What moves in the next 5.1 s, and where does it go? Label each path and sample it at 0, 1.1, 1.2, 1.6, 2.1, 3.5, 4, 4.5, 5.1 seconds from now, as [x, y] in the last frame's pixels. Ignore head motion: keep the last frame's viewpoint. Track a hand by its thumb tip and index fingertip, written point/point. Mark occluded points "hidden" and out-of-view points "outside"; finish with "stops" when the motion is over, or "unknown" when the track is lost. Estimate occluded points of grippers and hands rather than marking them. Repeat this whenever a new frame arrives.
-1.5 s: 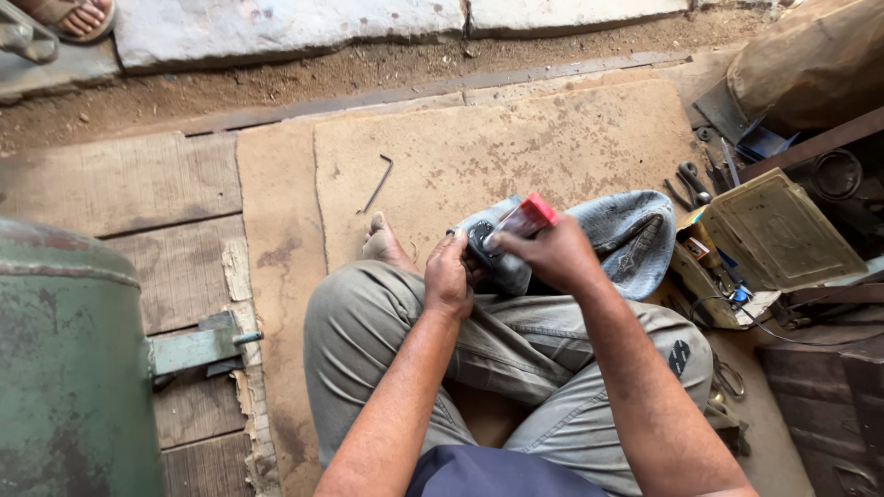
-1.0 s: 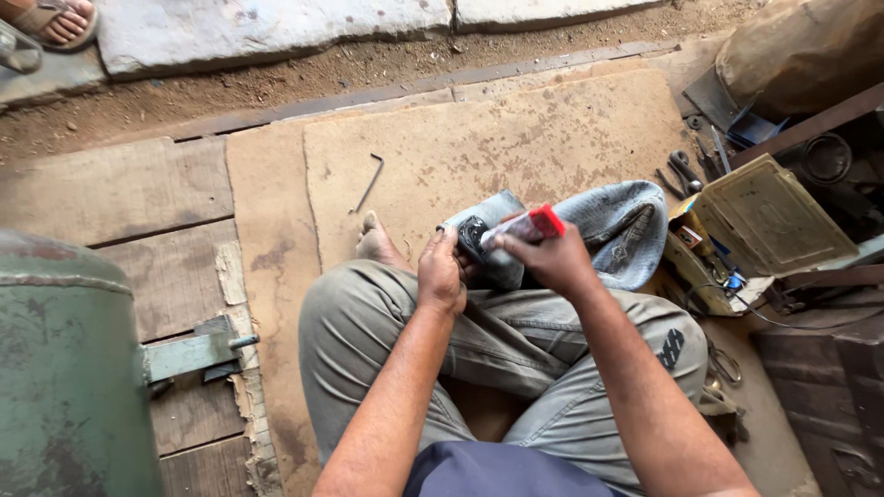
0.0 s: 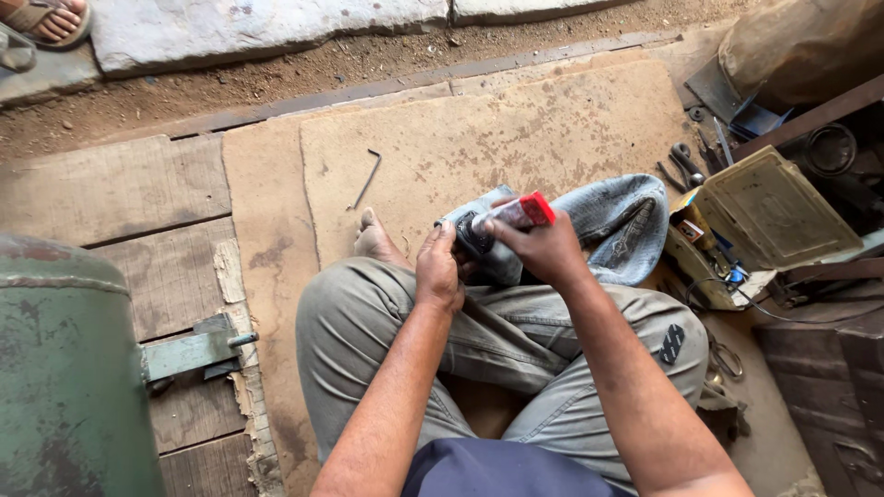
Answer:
red and white glue tube: [515, 215] [498, 199] [501, 192] [500, 192] [511, 210] [509, 204] [498, 192] [506, 206] [516, 211]
right hand: [490, 226]/[496, 212] [473, 215]/[483, 211] [473, 211]/[486, 209] [474, 213]/[485, 211] [486, 231]/[496, 223] [479, 228]/[489, 219] [472, 216]/[482, 213] [480, 228]/[488, 220] [485, 236]/[492, 229]

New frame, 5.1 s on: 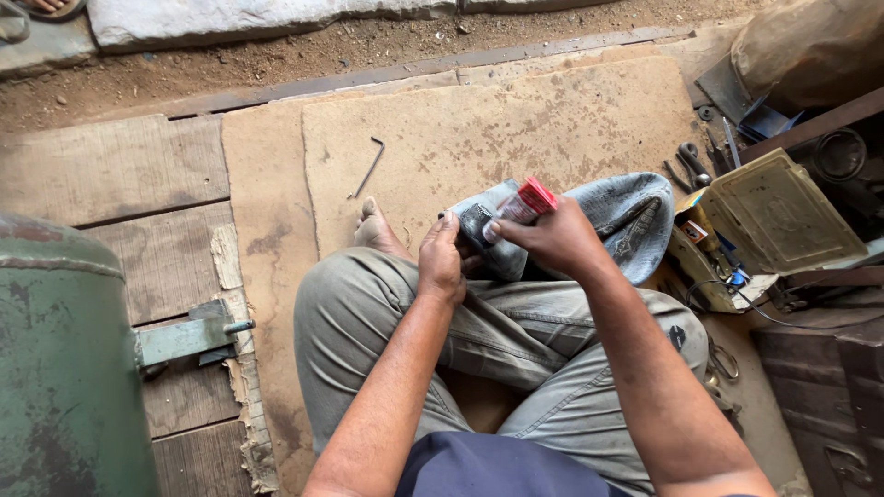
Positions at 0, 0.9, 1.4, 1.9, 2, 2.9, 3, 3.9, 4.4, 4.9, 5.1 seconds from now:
red and white glue tube: [525, 204] [528, 203] [505, 196] [505, 176] [497, 183] [501, 184] [517, 191] [517, 198] [549, 208] [521, 220] [535, 216]
right hand: [493, 228]/[499, 222] [499, 223]/[508, 218] [482, 214]/[492, 208] [478, 199]/[487, 197] [475, 208]/[486, 202] [482, 209]/[497, 200] [491, 215]/[506, 207] [491, 218]/[502, 211] [514, 221]/[520, 221] [494, 231]/[501, 223] [503, 226]/[511, 218]

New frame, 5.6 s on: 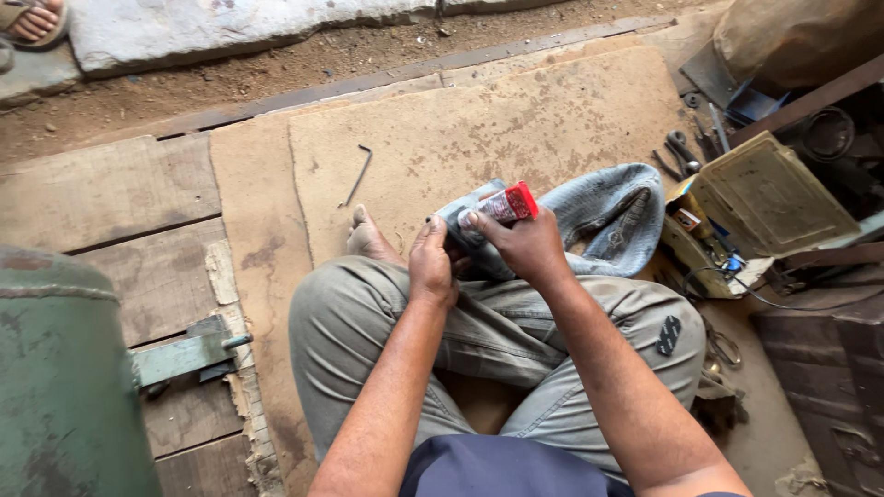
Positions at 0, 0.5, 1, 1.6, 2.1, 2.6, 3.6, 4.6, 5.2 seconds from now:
grey rubber inner tube: [580, 221] [590, 218] [588, 217] [589, 216] [602, 217] [596, 215] [611, 214] [570, 236] [573, 238]
red and white glue tube: [503, 207] [512, 190] [492, 181] [490, 193] [515, 178] [509, 207] [544, 205] [713, 222] [713, 222]
thin black power cord: [776, 305] [776, 305] [776, 305] [776, 305] [776, 305] [776, 305] [776, 305] [776, 305] [818, 301]
left hand: [434, 218]/[455, 213] [434, 218]/[454, 213] [436, 220]/[455, 213] [435, 219]/[455, 214] [436, 221]/[457, 216] [435, 218]/[456, 216] [436, 215]/[457, 215] [458, 206]/[466, 202] [459, 209]/[415, 200]
right hand: [478, 217]/[486, 216] [482, 204]/[494, 209] [471, 200]/[481, 203] [471, 219]/[484, 201] [489, 205]/[501, 202] [492, 222]/[504, 218] [521, 217]/[527, 218] [858, 197]/outside [757, 315]/[775, 303]

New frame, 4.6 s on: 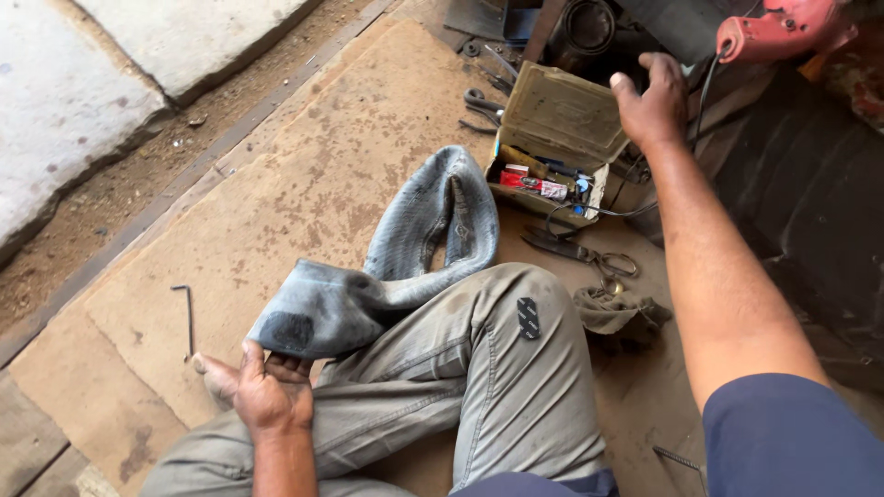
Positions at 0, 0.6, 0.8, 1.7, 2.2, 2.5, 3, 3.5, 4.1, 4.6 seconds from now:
yellowish plastic box with hinged lid: [555, 155] [555, 155] [555, 155] [555, 155] [555, 155] [555, 155] [563, 132] [557, 136] [550, 130] [550, 130]
large metal scissors: [583, 254] [583, 254] [583, 254] [575, 251] [565, 245] [564, 266] stops
thin black power cord: [628, 214] [640, 198] [632, 209] stops
left hand: [243, 342]/[264, 320] [250, 341]/[210, 352] [251, 338]/[213, 349] [222, 348]/[255, 322] [228, 351]/[237, 336] [230, 338]/[268, 314] [289, 321]/[248, 318] [540, 199]/[548, 156] [525, 212]/[540, 163] [527, 185]/[513, 182]
right hand: [620, 80]/[642, 66] [613, 229]/[624, 207] [565, 218]/[588, 160] [578, 265]/[587, 249] [569, 262]/[579, 244] [545, 212]/[548, 190] [603, 129]/[603, 107] [594, 147]/[594, 139] [583, 171]/[581, 169] [559, 154]/[566, 156]

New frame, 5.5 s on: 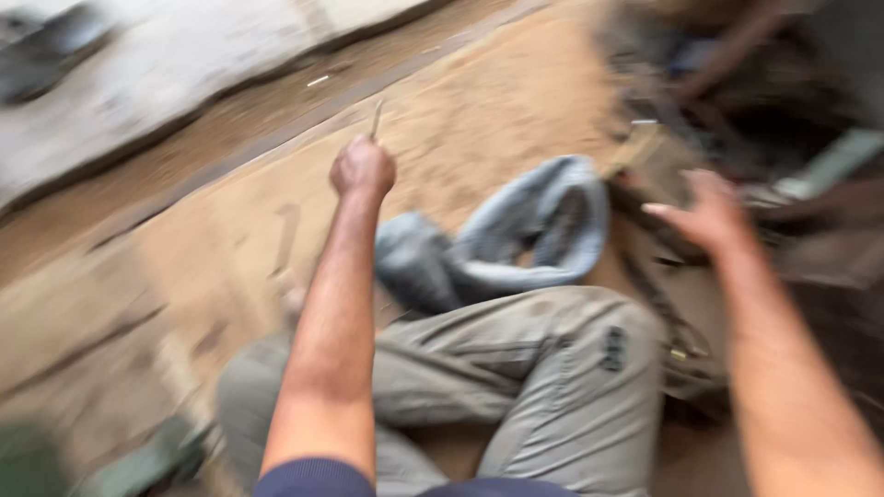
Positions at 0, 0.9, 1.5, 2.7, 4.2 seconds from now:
yellowish plastic box with hinged lid: [655, 179] [675, 219] stops
small black and blue repair patch: [612, 349] [609, 398] [506, 393] [430, 393] [418, 395]
thin metal rod: [377, 119] [287, 227] stops
left hand: [378, 152]/[371, 155] [359, 379]/[318, 345] outside/[462, 445] [397, 426]/[405, 423] [394, 421]/[393, 419]
right hand: [656, 213]/[692, 174] [614, 408]/[619, 389] [521, 416]/[517, 397] [417, 410]/[408, 394] [406, 415]/[405, 406]

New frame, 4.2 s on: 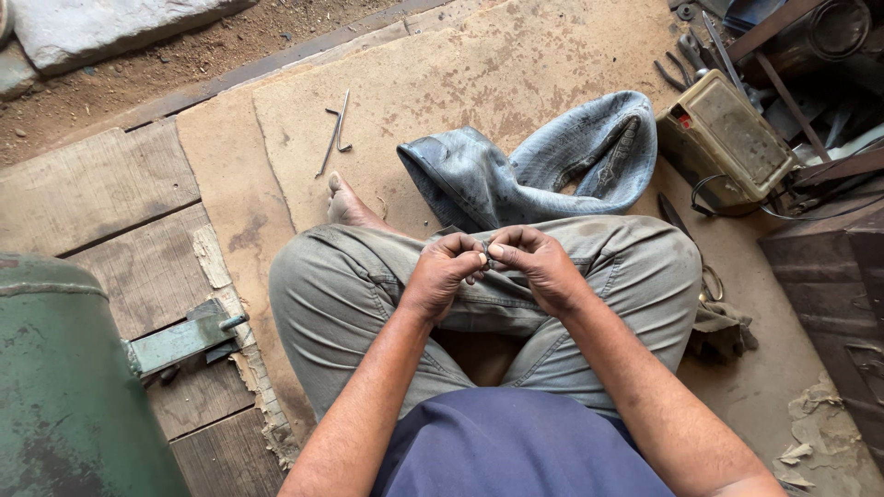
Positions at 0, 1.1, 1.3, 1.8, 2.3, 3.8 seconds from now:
right hand: [497, 248]/[493, 244] [495, 252]/[499, 252] [498, 245]/[497, 248] [497, 245]/[499, 242] [505, 238]/[507, 237] [506, 225]/[499, 235]

